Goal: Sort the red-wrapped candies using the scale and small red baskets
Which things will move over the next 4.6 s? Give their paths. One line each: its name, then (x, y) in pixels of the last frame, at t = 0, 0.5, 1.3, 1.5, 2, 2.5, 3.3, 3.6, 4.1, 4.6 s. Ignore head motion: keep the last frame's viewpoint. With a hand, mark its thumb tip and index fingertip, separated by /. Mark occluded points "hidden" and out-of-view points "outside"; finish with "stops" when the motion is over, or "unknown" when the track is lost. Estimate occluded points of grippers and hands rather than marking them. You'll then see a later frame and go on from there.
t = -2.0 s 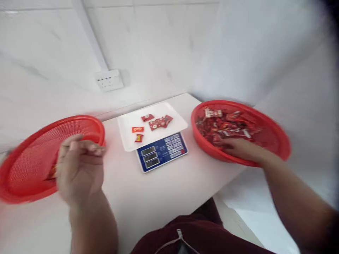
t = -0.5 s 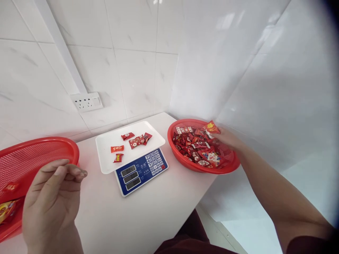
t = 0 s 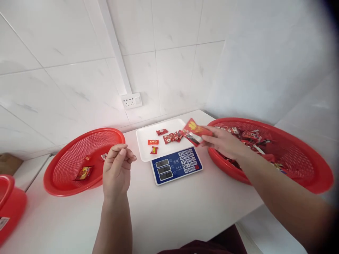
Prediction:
small red and yellow candy: (154, 150) (154, 150) (154, 150) (155, 150) (178, 171) (192, 202) stops
orange-red candy with white lettering: (153, 142) (153, 142) (153, 142) (153, 142) (153, 142) (153, 142) (160, 143) (163, 143) hidden hidden
red and yellow snack packet: (194, 131) (154, 135) stops
left hand: (125, 150)/(126, 146) (118, 149)/(118, 147) (144, 147)/(144, 144) (154, 151)/(153, 146) (179, 172)/(182, 166) (194, 209)/(197, 197) (154, 145)/(146, 138) (170, 149)/(163, 140) (182, 140)/(180, 136) (170, 139)/(163, 130)
right hand: (202, 136)/(200, 127) (189, 197)/(189, 200) (194, 196)/(189, 199) (194, 199)/(188, 200) (195, 201)/(183, 198) (195, 204)/(190, 213) (194, 203)/(192, 209) (195, 204)/(192, 209) (195, 204)/(192, 208) (194, 208)/(190, 210)

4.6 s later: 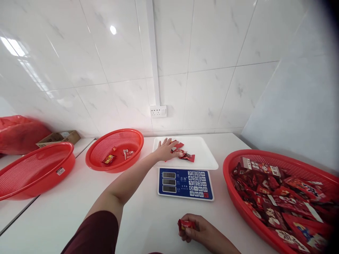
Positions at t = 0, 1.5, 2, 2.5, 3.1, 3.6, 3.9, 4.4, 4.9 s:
red plastic basket: (114, 150) (114, 150) (114, 150) (114, 150) (92, 154) (68, 158) stops
red plastic basket: (34, 171) (34, 171) (43, 188) (53, 209) (86, 193) (106, 183) (120, 160) stops
left hand: (182, 154)/(179, 142) (125, 149)/(120, 141) unknown
right hand: (184, 229)/(181, 231) (184, 225)/(179, 226) (183, 221)/(179, 223) (183, 224)/(179, 224) (182, 224)/(179, 226) (183, 224)/(178, 224) (183, 224)/(178, 224) (184, 223)/(178, 222) (182, 226)/(178, 225)

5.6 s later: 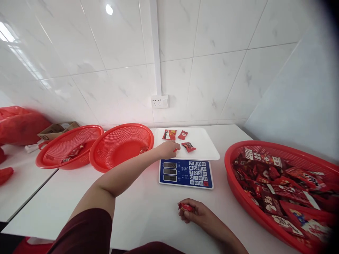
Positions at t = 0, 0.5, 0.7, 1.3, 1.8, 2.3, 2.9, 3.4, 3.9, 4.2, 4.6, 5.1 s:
small red and yellow candy: (186, 207) (186, 206) (186, 206) (185, 207) (185, 206) (184, 208) (185, 199) (186, 132) stops
orange-red candy with white lettering: (175, 150) hidden hidden hidden hidden hidden hidden (121, 153) stops
dark red candy: (189, 147) (192, 148) (175, 145) (126, 138) stops
red and yellow snack packet: (169, 134) (169, 134) (169, 134) (173, 132) (171, 135) (147, 141) (119, 148) stops
flat red packet with gold lettering: hidden hidden hidden hidden hidden hidden hidden hidden hidden hidden (261, 165) (199, 139)
left hand: (175, 153)/(180, 150) (192, 152)/(193, 147) (185, 149)/(187, 144) (178, 136)/(173, 128) (186, 138)/(185, 134) (149, 135)/(150, 130) (123, 161)/(124, 150) (160, 158)/(158, 139) (151, 151)/(152, 140) (150, 150)/(150, 140) (151, 151)/(152, 142) (146, 153)/(148, 144)
right hand: (183, 211)/(179, 209) (183, 210)/(178, 209) (182, 211)/(178, 209) (181, 213)/(177, 210) (182, 212)/(179, 209) (182, 215)/(178, 211) (181, 198)/(176, 194) (198, 163)/(201, 143) (236, 176)/(232, 163) unknown

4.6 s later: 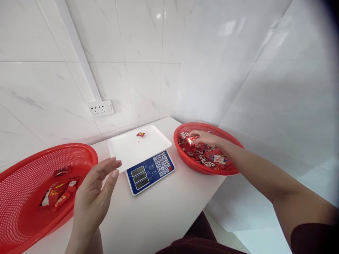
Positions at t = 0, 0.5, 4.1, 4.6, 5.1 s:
flat red packet with gold lettering: (192, 140) (152, 138) (139, 149) stops
small orange-red candy: hidden hidden hidden (164, 141) (144, 153)
left hand: (117, 171)/(113, 159) (111, 177)/(110, 164) unknown
right hand: (192, 143)/(189, 138) (152, 139)/(149, 131) (186, 145)/(188, 147) (166, 134)/(162, 136) (158, 186)/(164, 198)

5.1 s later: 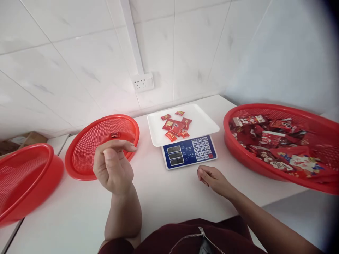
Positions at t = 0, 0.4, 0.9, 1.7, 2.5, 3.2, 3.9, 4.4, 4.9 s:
red plastic basket: (25, 181) (25, 181) (25, 181) (25, 181) (25, 181) (35, 232) outside (78, 205) (100, 172)
red plastic basket: (100, 145) (100, 145) (100, 145) (100, 145) (100, 145) (100, 145) (100, 145) (83, 149) (63, 155)
flat red packet with gold lettering: (177, 128) (177, 128) (177, 128) (191, 121) stops
orange-red candy with white lettering: (171, 136) (171, 136) (173, 137) hidden (165, 131) stops
left hand: (108, 150)/(125, 144) (154, 139)/(157, 135) (174, 139)/(177, 134) (196, 133)/(188, 114) (161, 123)/(158, 115) unknown
right hand: (197, 169)/(201, 182) (188, 179)/(192, 188) (190, 183)/(188, 189) (191, 187)/(190, 194) stops

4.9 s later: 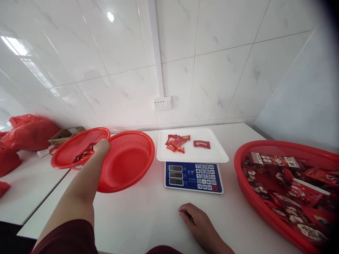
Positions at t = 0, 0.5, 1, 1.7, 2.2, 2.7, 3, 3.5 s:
red plastic basket: (111, 166) (126, 152) stops
red plastic basket: (93, 147) (80, 147) stops
orange-red candy with white lettering: (171, 147) (171, 147) (171, 147) (171, 147) (173, 144) (174, 140) (173, 138) hidden

